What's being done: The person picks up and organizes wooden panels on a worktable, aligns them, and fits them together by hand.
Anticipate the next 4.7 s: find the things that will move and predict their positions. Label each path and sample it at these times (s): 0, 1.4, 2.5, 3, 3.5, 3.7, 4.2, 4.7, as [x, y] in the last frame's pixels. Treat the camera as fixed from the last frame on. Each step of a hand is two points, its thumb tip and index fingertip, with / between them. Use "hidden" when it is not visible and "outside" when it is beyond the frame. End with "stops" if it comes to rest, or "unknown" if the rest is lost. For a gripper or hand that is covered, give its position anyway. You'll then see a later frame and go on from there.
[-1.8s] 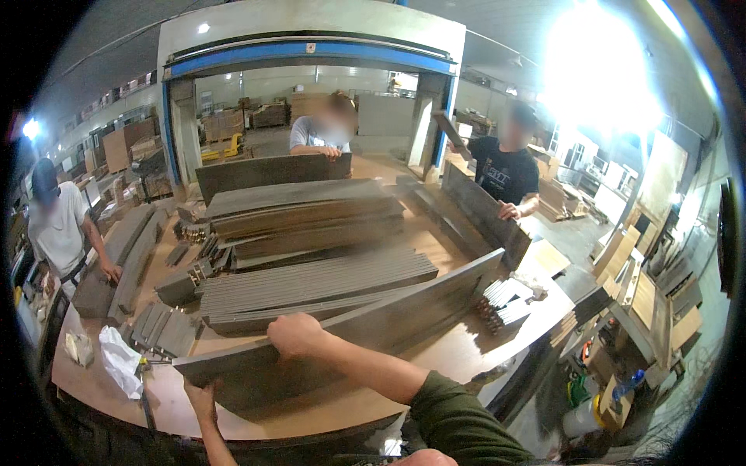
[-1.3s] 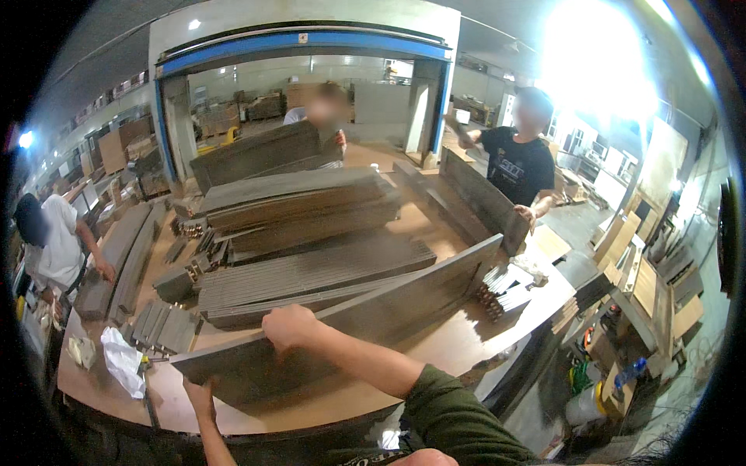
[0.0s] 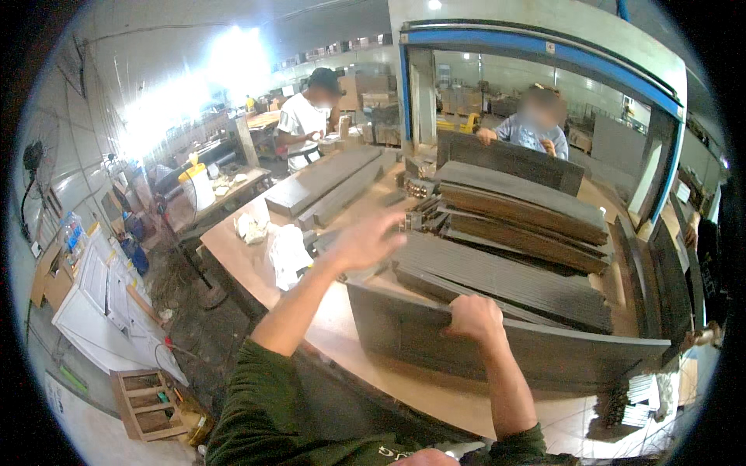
long dark wooden door panel: [506, 352] [493, 353] [487, 351] [489, 350] stops
left hand: [402, 239]/[400, 216] [429, 274]/[414, 251] [421, 314]/[411, 287] [414, 314]/[413, 288] [410, 312]/[414, 287] [412, 314]/[415, 287] [419, 317]/[414, 288] [421, 320]/[414, 286]
right hand: [447, 331]/[460, 316] [442, 332]/[465, 317] [445, 331]/[467, 316] [449, 329]/[464, 314] [450, 328]/[466, 312] [450, 329]/[465, 313] [461, 333]/[475, 314] [500, 341]/[510, 316]

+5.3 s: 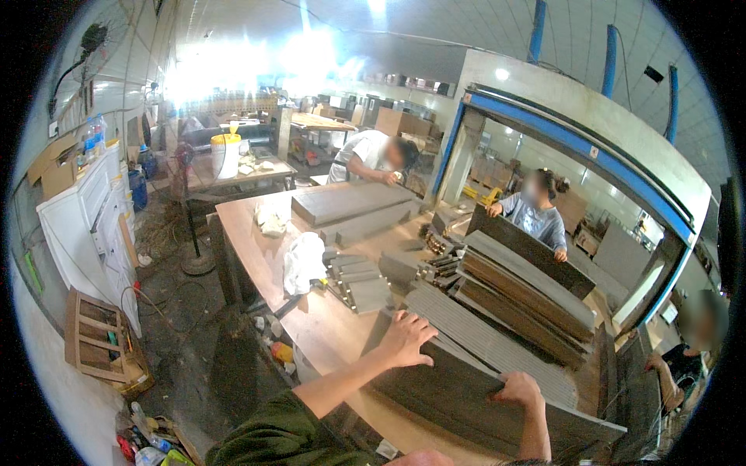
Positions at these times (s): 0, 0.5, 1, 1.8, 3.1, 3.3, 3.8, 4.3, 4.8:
long dark wooden door panel: [480, 403] [481, 402] [493, 414] [501, 414] [483, 407] [483, 403] [502, 413] [506, 409] [471, 413]
left hand: [431, 363]/[433, 333] [432, 363]/[435, 333] [431, 368]/[436, 340] [419, 364]/[426, 336] [466, 382]/[470, 368] [473, 389]/[473, 364] [519, 411]/[519, 385] [565, 410]/[569, 387] [560, 437]/[564, 419]
right hand: [489, 399]/[500, 386] [490, 399]/[501, 385] [491, 402]/[501, 394] [485, 400]/[492, 391] [487, 402]/[500, 379] [517, 409]/[530, 392] [599, 437]/[618, 433] [590, 435]/[597, 430] [540, 450]/[548, 445]

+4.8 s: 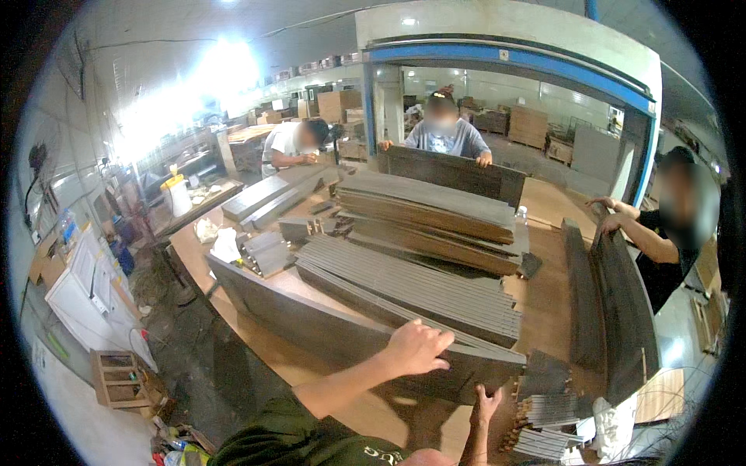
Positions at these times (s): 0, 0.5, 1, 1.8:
long dark wooden door panel: [338, 340] [346, 337] [347, 339] [367, 337]
left hand: [446, 366]/[440, 341] [457, 371]/[454, 348] [443, 376]/[450, 356] [447, 372]/[438, 349]
right hand: [479, 384]/[498, 377] [473, 390]/[505, 372] [436, 400]/[459, 388] [434, 400]/[454, 391]

